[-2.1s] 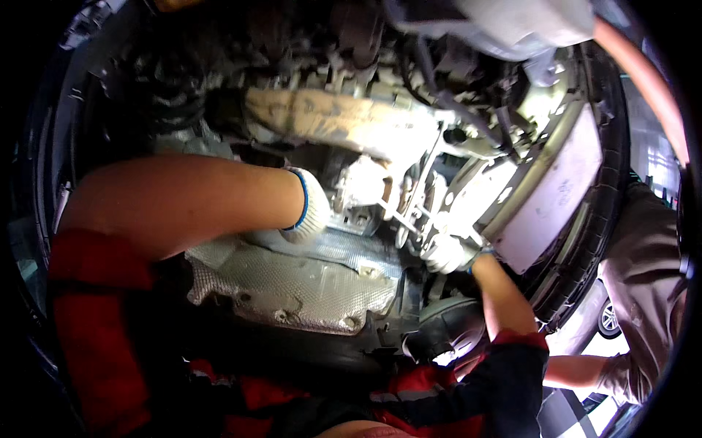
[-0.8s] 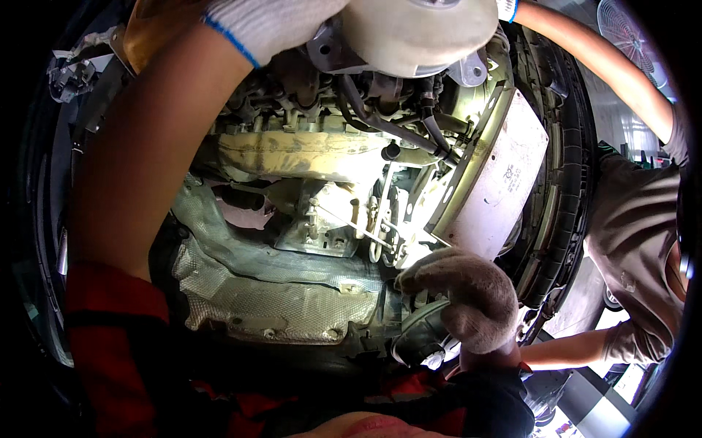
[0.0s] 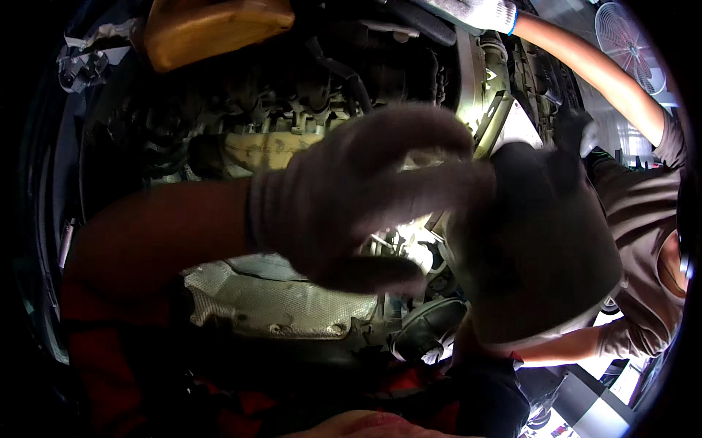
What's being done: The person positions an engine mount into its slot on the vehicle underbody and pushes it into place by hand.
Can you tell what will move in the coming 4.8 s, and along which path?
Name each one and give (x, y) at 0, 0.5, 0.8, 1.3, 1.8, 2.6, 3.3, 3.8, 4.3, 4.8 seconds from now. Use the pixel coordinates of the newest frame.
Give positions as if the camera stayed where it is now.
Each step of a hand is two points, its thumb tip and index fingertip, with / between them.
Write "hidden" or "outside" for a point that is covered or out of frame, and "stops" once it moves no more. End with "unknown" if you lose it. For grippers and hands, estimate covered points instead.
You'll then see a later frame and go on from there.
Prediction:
cylindrical metal engine mount with beige cap: (534, 241) (522, 325) (474, 334) (465, 329) (469, 325) (481, 321) (466, 337) (497, 306) (478, 291) (474, 286)
left hand: (419, 267)/(469, 157) (341, 260)/(327, 251) (374, 284)/(368, 276) (431, 317)/(424, 289) (458, 309)/(452, 296) (459, 334)/(484, 283) (438, 347)/(462, 294) (426, 322)/(416, 303) (388, 288)/(386, 260) (369, 270)/(361, 259)
right hand: (458, 282)/(504, 222) (514, 340)/(524, 273) (503, 358)/(485, 291) (485, 353)/(475, 290) (480, 361)/(483, 287) (498, 333)/(500, 293) (464, 368)/(483, 284) (493, 323)/(529, 267) (475, 286)/(498, 256) (471, 281)/(492, 258)

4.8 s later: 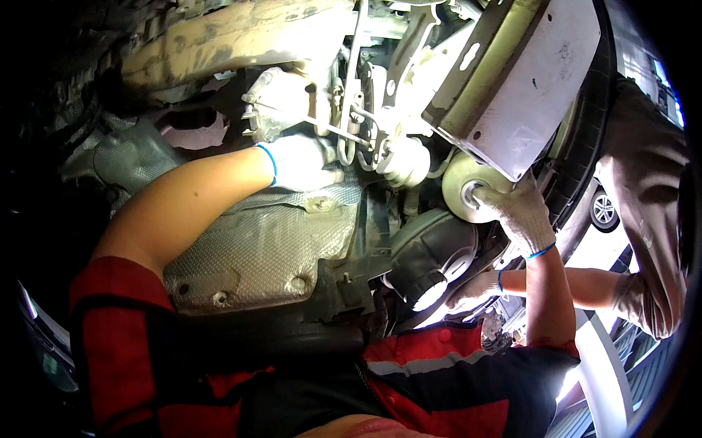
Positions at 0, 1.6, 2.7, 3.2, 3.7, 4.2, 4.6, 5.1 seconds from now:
cylindrical metal engine mount with beige cap: (475, 188) (495, 183) (511, 265) (372, 285) (212, 214) (183, 203) (203, 156) (210, 139)
left hand: (340, 176)/(329, 161) (334, 174)/(340, 159) (289, 223)/(299, 193) (312, 359)/(328, 206) (190, 292)/(206, 142) (176, 238)/(204, 145) (193, 169)/(215, 124) (207, 147)/(210, 99)
right hand: (476, 190)/(499, 158) (481, 208)/(540, 168) (491, 288)/(523, 227) (377, 336)/(445, 196) (221, 271)/(276, 164) (349, 277)/(341, 225) (390, 162)/(377, 171) (371, 162)/(371, 162)

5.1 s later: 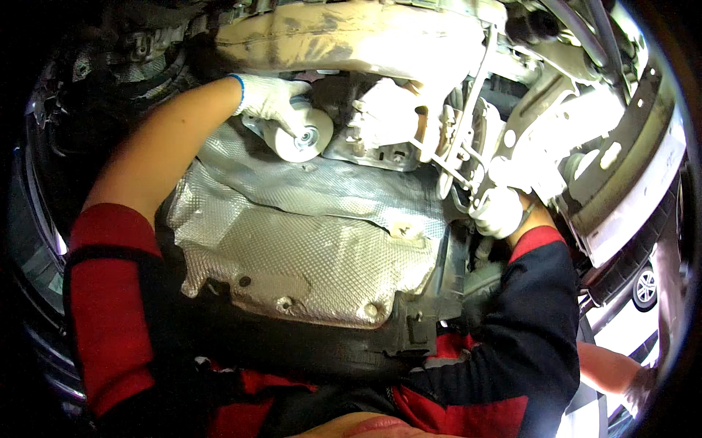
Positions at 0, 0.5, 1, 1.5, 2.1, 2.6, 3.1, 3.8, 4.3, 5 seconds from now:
cylindrical metal engine mount with beige cap: (298, 130) (305, 116) (317, 110) (327, 106) (323, 108) (301, 104) (300, 98) (307, 93) (276, 106) (301, 114)
left hand: (295, 138)/(305, 89) (302, 119)/(319, 78) (300, 110)/(306, 98) (317, 103)/(323, 77) (319, 111)/(311, 87) (290, 107)/(298, 82) (290, 96)/(294, 78) (293, 95)/(294, 83) (275, 100)/(263, 96) (294, 117)/(298, 87)
right hand: (455, 195)/(454, 193) (460, 215)/(461, 210) (466, 237)/(468, 229) (464, 221)/(468, 212) (455, 206)/(460, 195) (455, 191)/(461, 179) (461, 205)/(466, 187) (295, 172)/(296, 165) (307, 156)/(304, 148) (313, 168)/(315, 163)

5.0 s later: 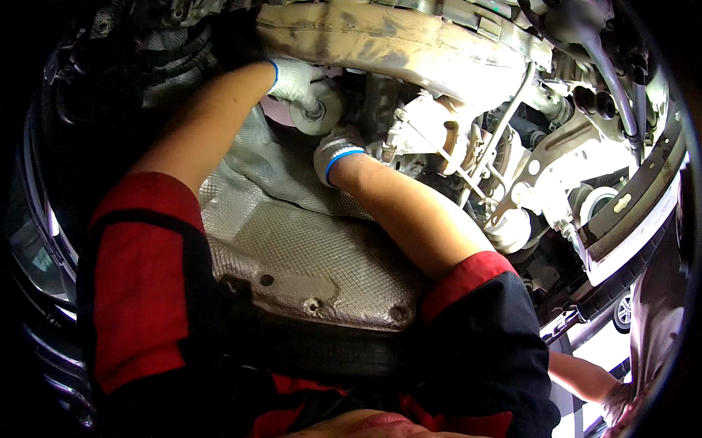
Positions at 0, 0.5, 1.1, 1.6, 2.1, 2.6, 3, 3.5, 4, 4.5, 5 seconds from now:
cylindrical metal engine mount with beige cap: (317, 109) (331, 115) (320, 118) (325, 120) (324, 122) (288, 125) (303, 129) (311, 131) (315, 131) stops
left hand: (311, 111)/(316, 81) (331, 118)/(337, 76) (314, 125)/(332, 88) (312, 129)/(321, 106) (310, 131)/(335, 99) (285, 136)/(294, 116) (292, 136)/(300, 121) (312, 136)/(325, 116) (322, 131)/(329, 117) (330, 132)/(337, 121) (335, 131)/(348, 119)
right hand: (324, 166)/(325, 161) (319, 168)/(323, 167) (315, 176)/(314, 173) (322, 176)/(322, 173) (320, 176)/(319, 173) (320, 177)/(322, 176) (321, 178)/(323, 177) (321, 176)/(321, 175) (312, 175)/(313, 174) (336, 213)/(338, 202) (419, 255)/(426, 231)

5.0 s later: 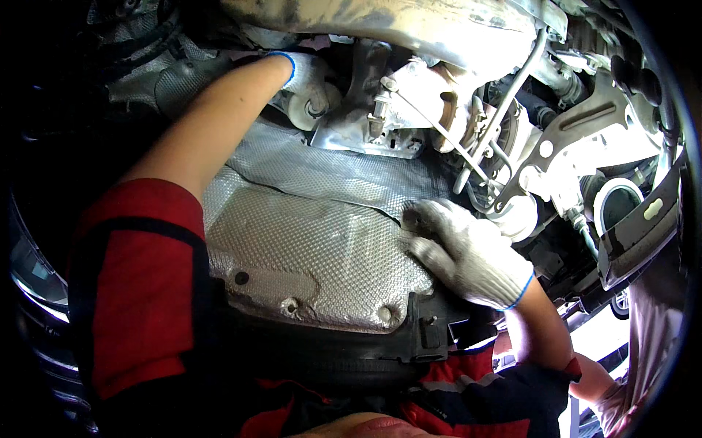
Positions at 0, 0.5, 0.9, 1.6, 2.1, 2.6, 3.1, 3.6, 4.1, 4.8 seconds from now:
left hand: (329, 105)/(343, 92) (325, 103)/(343, 89) (321, 107)/(343, 90) (302, 105)/(328, 87) (314, 104)/(317, 100) (284, 98)/(288, 90) (307, 99)/(312, 97) (322, 102)/(323, 99) (309, 101)/(310, 97) (300, 98)/(304, 91)
right hand: (418, 243)/(426, 215) (292, 153)/(292, 149) (301, 141)/(306, 138) (302, 150)/(303, 147) (310, 148)/(312, 145) (292, 150)/(294, 147) (300, 149)/(303, 147) (305, 139)/(311, 139) (304, 132)/(306, 120) (325, 95)/(329, 85)

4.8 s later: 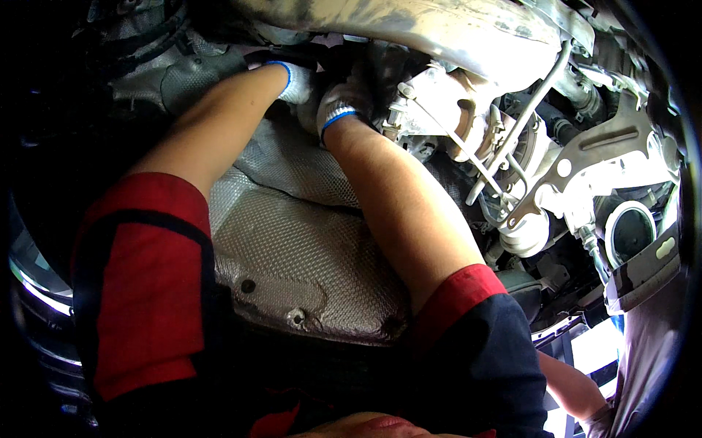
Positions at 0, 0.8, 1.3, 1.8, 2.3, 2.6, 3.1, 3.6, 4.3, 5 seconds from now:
left hand: (307, 95)/(311, 88) (322, 104)/(325, 90) (321, 110)/(322, 98) (318, 111)/(321, 100) (340, 100)/(343, 92) (347, 95)/(350, 89) (360, 97)/(363, 96) (359, 99)/(362, 96) (316, 101)/(323, 85) (313, 102)/(308, 93)
right hand: (332, 92)/(337, 82) (288, 167)/(291, 149) (301, 187)/(306, 182) (398, 226)/(420, 204) (384, 196)/(406, 190) (326, 199)/(338, 190) (313, 199)/(322, 185) (309, 198)/(316, 186) (314, 177)/(316, 170) (307, 173)/(311, 166)

